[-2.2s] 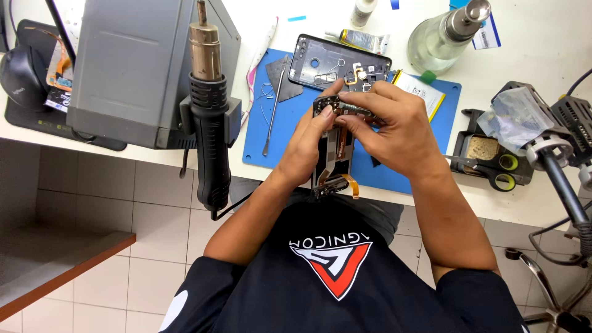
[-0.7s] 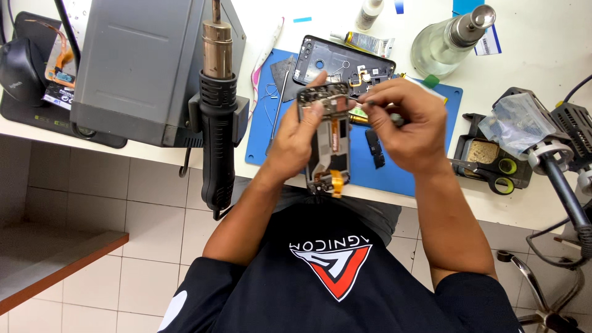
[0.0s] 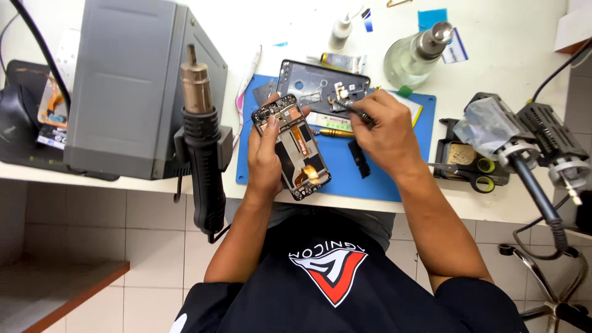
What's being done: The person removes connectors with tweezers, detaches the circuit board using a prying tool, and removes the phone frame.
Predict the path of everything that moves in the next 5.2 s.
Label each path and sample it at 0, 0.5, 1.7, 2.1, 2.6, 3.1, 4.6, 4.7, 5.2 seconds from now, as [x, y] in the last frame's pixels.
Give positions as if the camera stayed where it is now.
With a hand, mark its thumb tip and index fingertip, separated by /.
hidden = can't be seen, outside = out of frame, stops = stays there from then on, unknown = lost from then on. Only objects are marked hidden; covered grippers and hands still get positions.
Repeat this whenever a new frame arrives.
opened phone frame with orange flex cable: [291, 147] [301, 147] [315, 161] [315, 164] [297, 158] [303, 160] [320, 173] stops
green patterned tweezers: [355, 112] [345, 112] [423, 125] [401, 148] [345, 140] [350, 141] [370, 161] [369, 161] [349, 179]
left hand: [272, 120]/[276, 93] [285, 117]/[292, 95] [271, 117]/[323, 103] [280, 119]/[323, 103] [246, 131]/[286, 103] [257, 130]/[294, 100] [286, 131]/[328, 107] stops
right hand: [355, 114]/[351, 109] [353, 115]/[348, 107] [403, 135]/[383, 110] [355, 150]/[360, 138] [346, 153]/[345, 136] [352, 148]/[352, 137] [332, 152]/[338, 149] [330, 152]/[337, 148] [322, 165]/[320, 168]

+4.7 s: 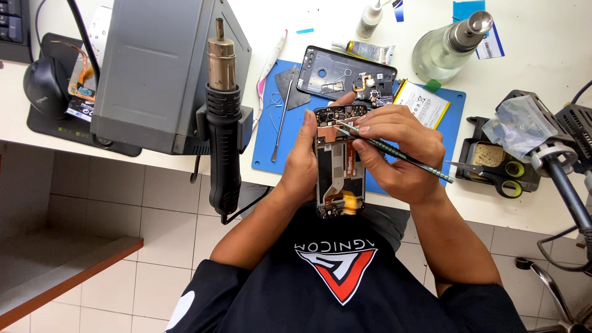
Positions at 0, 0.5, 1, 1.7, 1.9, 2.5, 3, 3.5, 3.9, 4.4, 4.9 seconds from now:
opened phone frame with orange flex cable: [339, 162] [338, 160] [341, 159] [340, 162] [339, 160] [340, 157] [341, 158] [339, 162] [339, 172] [317, 160] [318, 159]
green patterned tweezers: [393, 151] [370, 168] [365, 170] [382, 159] [368, 165] [360, 167] [369, 166] [400, 156] [366, 145] [361, 103] [415, 103]
left hand: [309, 115]/[352, 95] [306, 116]/[349, 96] [309, 114]/[351, 96] [310, 113]/[352, 94] [309, 112]/[353, 94] [312, 112]/[356, 97] [313, 108]/[358, 94] [314, 111]/[357, 104] [322, 127]/[355, 120] [287, 119]/[327, 107] [288, 116]/[329, 104]
right hand: [353, 139]/[360, 135] [343, 152]/[340, 154] [345, 152]/[339, 157] [346, 143]/[350, 139] [345, 150]/[339, 153] [340, 153]/[336, 156] [349, 151]/[343, 151] [378, 133]/[362, 103] [348, 127]/[343, 120] [361, 102]/[353, 96] [398, 79]/[376, 80]

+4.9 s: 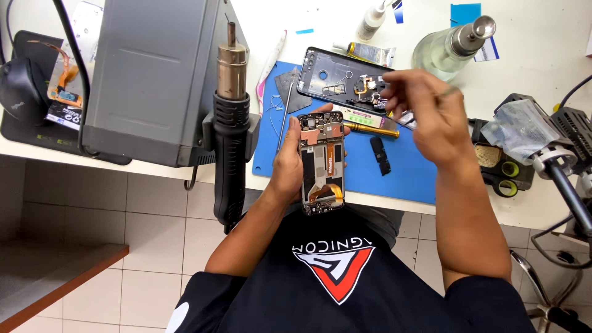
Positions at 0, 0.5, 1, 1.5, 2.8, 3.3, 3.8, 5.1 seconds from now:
opened phone frame with orange flex cable: [322, 163] [342, 154] [358, 144] [360, 145] [357, 143] [357, 147] stops
green patterned tweezers: [421, 106] [411, 118] [405, 137] [406, 145] [369, 157] [379, 158] [388, 152] [388, 147]
left hand: [291, 120]/[332, 106] [314, 108]/[354, 93] [333, 92]/[371, 77] [337, 89]/[376, 74] [334, 96]/[376, 83] [335, 99]/[375, 88] [335, 93]/[376, 84] [339, 97]/[380, 90]
right hand: [404, 82]/[380, 83] [415, 112]/[387, 108] [377, 131]/[378, 121] [373, 129]/[376, 121] [359, 155]/[349, 146] [362, 149]/[353, 145] [365, 141]/[364, 136] [363, 136]/[364, 136]

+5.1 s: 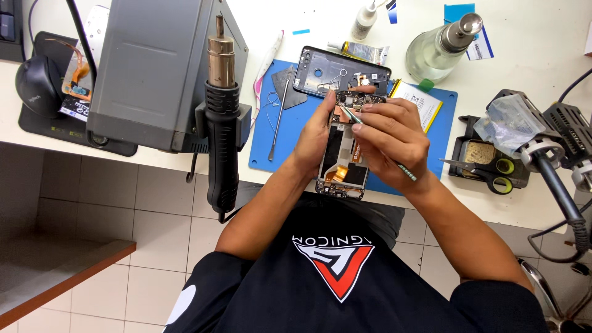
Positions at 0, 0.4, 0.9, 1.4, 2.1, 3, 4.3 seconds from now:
opened phone frame with orange flex cable: [349, 145] [353, 145] [342, 151] [341, 147] [327, 140] [326, 143] [317, 129]
green patterned tweezers: [377, 142] [381, 143] [394, 153] [366, 128] [379, 106] [381, 108] [386, 121]
left hand: [333, 95]/[373, 89] [335, 91]/[376, 85] [322, 103]/[360, 95] [331, 98]/[362, 88] [299, 95]/[341, 98] [296, 107]/[336, 104] [282, 99]/[315, 79]
right hand: [354, 131]/[354, 131] [358, 135]/[353, 133] [370, 150]/[363, 115] [352, 112]/[350, 111] [378, 95]/[375, 94] [368, 105]/[364, 98] [383, 118]/[374, 97]

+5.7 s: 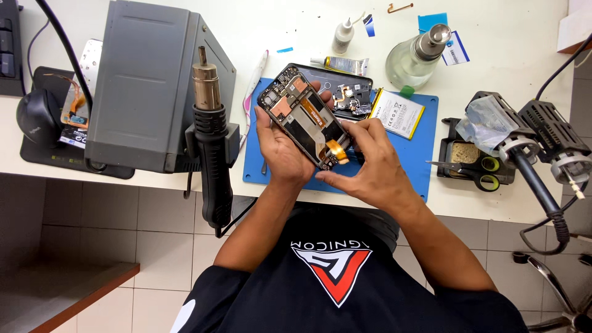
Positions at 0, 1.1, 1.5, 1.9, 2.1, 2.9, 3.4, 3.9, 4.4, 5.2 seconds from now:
opened phone frame with orange flex cable: [303, 117] [302, 116] [300, 117] [306, 117] [308, 117] [295, 111] [284, 120] [284, 124] [283, 113] [306, 104]
green patterned tweezers: hidden [352, 162] [352, 162] [352, 162] [352, 162] [352, 162] [352, 162] [352, 162] [359, 154] [384, 189]
left hand: [257, 109]/[298, 80] [254, 114]/[303, 86] [243, 105]/[293, 79] [264, 111]/[318, 92] [267, 106]/[326, 93] [249, 99]/[301, 78] [241, 106]/[296, 88] [245, 111]/[298, 94] [239, 102]/[296, 83] [260, 85]/[327, 78]
right hand: [316, 175]/[340, 123] [315, 170]/[339, 124] [314, 170]/[341, 123] [343, 150]/[338, 137] [341, 149]/[335, 149] [379, 139]/[375, 136] [348, 161]/[352, 154] [352, 147]/[355, 140] [354, 153]/[360, 151] [351, 158]/[363, 151]

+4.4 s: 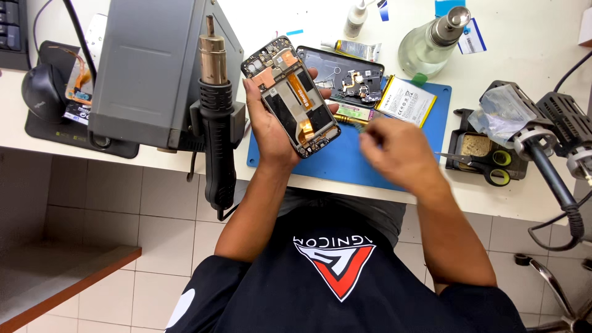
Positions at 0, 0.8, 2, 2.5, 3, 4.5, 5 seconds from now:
opened phone frame with orange flex cable: [290, 96] [315, 87] [311, 91] [314, 90] [312, 88] [309, 80] [312, 80]
green patterned tweezers: [368, 135] [399, 155] [349, 188] [362, 181] [333, 190] [390, 128] [381, 135]
left hand: [246, 82]/[305, 66] [269, 66]/[337, 62] [260, 74]/[329, 65] [264, 72]/[330, 64] [263, 72]/[333, 63] [261, 59]/[332, 52] [264, 60]/[336, 54]
right hand: [361, 142]/[367, 140] [358, 144]/[372, 138] [348, 166]/[356, 165] [360, 148]/[370, 145] [343, 165]/[335, 146] [385, 119]/[375, 116] [354, 136]/[356, 119]

